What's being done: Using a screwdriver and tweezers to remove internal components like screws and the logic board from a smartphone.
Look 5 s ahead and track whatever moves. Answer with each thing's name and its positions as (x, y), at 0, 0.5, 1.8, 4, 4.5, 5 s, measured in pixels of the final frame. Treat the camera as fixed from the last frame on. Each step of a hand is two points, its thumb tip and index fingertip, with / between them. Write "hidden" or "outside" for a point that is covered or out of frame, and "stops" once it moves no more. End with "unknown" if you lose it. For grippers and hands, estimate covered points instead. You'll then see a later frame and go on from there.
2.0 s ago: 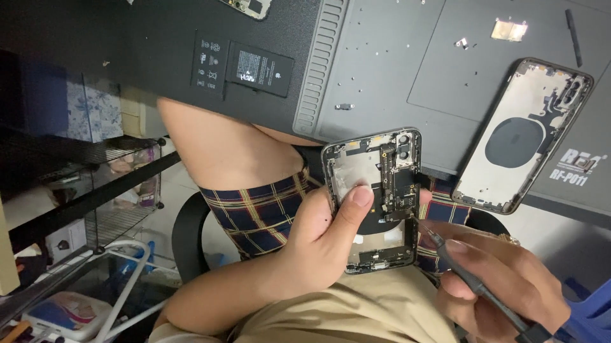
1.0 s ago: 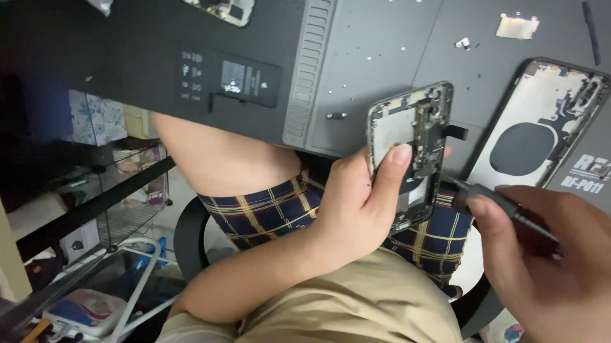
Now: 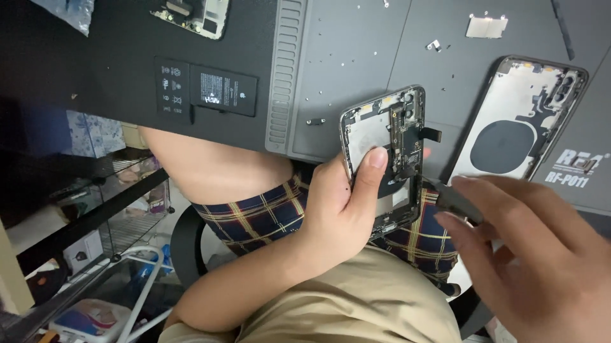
dark gray precision screwdriver: (460, 204) (480, 211) (473, 212) (587, 195) (509, 212) (503, 211)
right hand: (457, 217)/(451, 193) (466, 223)/(475, 202) (456, 215)/(460, 204) (610, 213)/(555, 210) (472, 207)/(483, 186) (465, 210)/(480, 186)

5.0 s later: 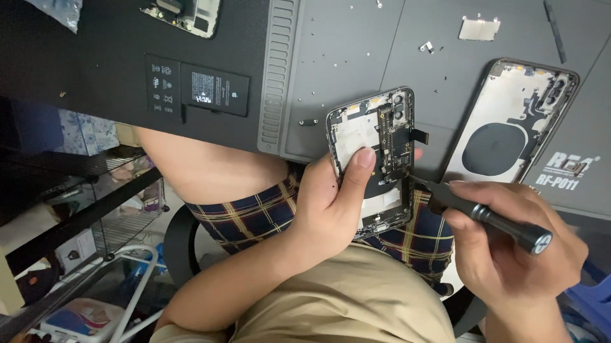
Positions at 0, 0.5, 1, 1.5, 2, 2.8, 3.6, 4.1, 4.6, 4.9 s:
opened phone chassis with black coil: (373, 163) (358, 172) (311, 186) (310, 189) (312, 191) (315, 212) (377, 319) (390, 314) (367, 307) (349, 315)
dark gray precision screwdriver: (487, 215) (519, 196) (455, 165) (441, 171) (434, 174) outside hidden hidden hidden hidden
phone logic board: (395, 146) (381, 154) (335, 170) (336, 174) (338, 176) (333, 183) (406, 302) (415, 302) (391, 295) (374, 303)
left hand: (369, 153)/(410, 143) (352, 162)/(341, 199) (301, 178)/(335, 161) (302, 183)/(333, 156) (298, 186)/(318, 179) (302, 206)/(332, 174) (374, 312)/(392, 300) (387, 306)/(397, 294) (385, 329)/(413, 298) outside/(401, 310)
right hand: (450, 214)/(465, 190) (480, 188)/(498, 162) (432, 154)/(446, 137) (419, 162)/(437, 140) (408, 173)/(441, 140) outside unknown

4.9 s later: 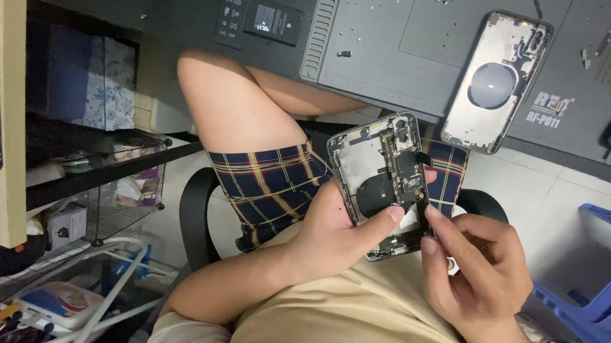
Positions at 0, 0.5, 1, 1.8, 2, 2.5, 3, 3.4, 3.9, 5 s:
opened phone chassis with black coil: (382, 187) (373, 183) (374, 180) (380, 192) (383, 195) (378, 202) (371, 200) (370, 202) (377, 209) (360, 180)
phone logic board: (405, 171) (394, 164) (389, 158) (406, 177) (410, 180) (408, 186) (402, 186) (403, 190) (408, 192) (384, 165)
left hand: (406, 206)/(427, 177) (399, 211)/(420, 171) (395, 211)/(416, 161) (403, 228)/(431, 186) (406, 230)/(436, 182) (407, 235)/(438, 188) (405, 217)/(430, 191) (407, 221)/(431, 194) (402, 231)/(422, 180) (386, 212)/(405, 165)
right hand: (434, 228)/(437, 214) (431, 227)/(434, 213) (455, 222)/(448, 210) (442, 226)/(445, 205) (440, 226)/(445, 204) (436, 234)/(440, 207) (436, 239)/(438, 214) (432, 232)/(437, 215) (425, 208)/(439, 205) (431, 193)/(432, 196)

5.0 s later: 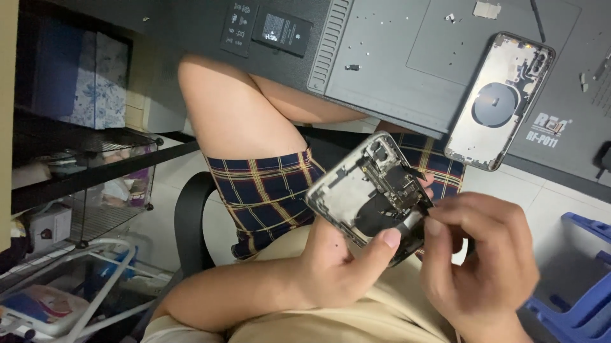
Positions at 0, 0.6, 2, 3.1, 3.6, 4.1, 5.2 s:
opened phone chassis with black coil: (372, 198) (373, 197) (410, 240) (411, 252) (394, 268) (405, 260) (372, 264)
phone logic board: (397, 185) (398, 182) (435, 233) (436, 243) (416, 254) (432, 245) (391, 250)
left hand: (399, 233)/(418, 184) (405, 225)/(422, 183) (406, 278)/(416, 258) (416, 231)/(409, 246) (397, 239)/(420, 223) (407, 234)/(422, 240) (381, 245)/(399, 236)
right hand: (440, 211)/(442, 215) (442, 230)/(437, 220) (428, 264)/(445, 246) (471, 262)/(472, 257) (470, 294)/(469, 294) (468, 268)/(484, 262) (390, 278)/(404, 246)

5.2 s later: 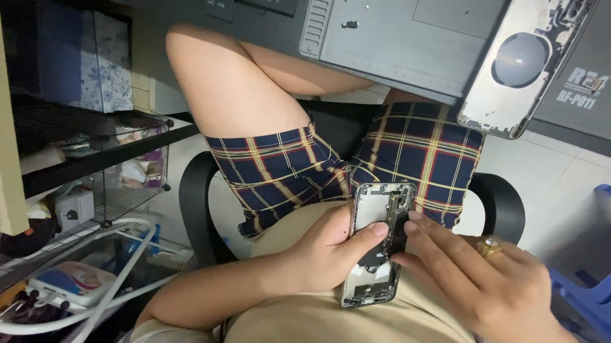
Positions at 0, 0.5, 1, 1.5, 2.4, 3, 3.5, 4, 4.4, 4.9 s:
opened phone chassis with black coil: (376, 243) (378, 249) (384, 246) (380, 229) (344, 225) (341, 213) (338, 202) (346, 181) (352, 181) (363, 184)
phone logic board: (397, 229) (398, 233) (405, 228) (399, 209) (383, 209) (382, 198) (383, 191) (407, 222) (607, 223) outside
left hand: (386, 224)/(407, 214) (385, 228)/(406, 224) (392, 227)/(419, 229) (387, 211)/(416, 203) (351, 234)/(339, 170) (347, 222)/(360, 167) (345, 216)/(349, 153) (343, 189)/(366, 143) (345, 178)/(363, 143) (352, 176)/(385, 155)
right hand: (396, 257)/(411, 224) (393, 270)/(406, 239) (412, 272)/(401, 245) (405, 244)/(390, 225) (394, 226)/(413, 228) (380, 213)/(409, 182) (382, 211)/(413, 189) (411, 234)/(438, 189) (586, 257)/(534, 222) outside/(561, 224)

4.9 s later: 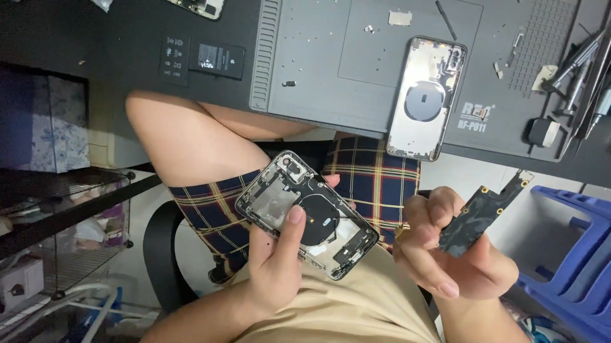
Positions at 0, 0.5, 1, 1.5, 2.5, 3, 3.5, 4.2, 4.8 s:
opened phone chassis with black coil: (307, 214) (280, 203) (277, 213) (284, 211) (303, 211) (304, 207) (313, 221) (354, 255) (351, 271)
phone logic board: (477, 217) (399, 215) (381, 201) (413, 213) (464, 220) (392, 221) (390, 218) (389, 231) (403, 238)
left hand: (296, 209)/(324, 187) (267, 200)/(280, 171) (271, 210)/(292, 178) (273, 209)/(285, 181) (294, 204)/(299, 174) (294, 200)/(306, 180) (308, 211)/(316, 175) (359, 246)/(381, 218) (356, 260)/(384, 222)
right hand: (475, 243)/(442, 225) (398, 225)/(394, 210) (386, 210)/(394, 198) (420, 222)/(428, 211) (467, 235)/(437, 225) (411, 234)/(411, 223) (410, 231)/(405, 221) (411, 243)/(403, 228) (415, 241)/(428, 233)

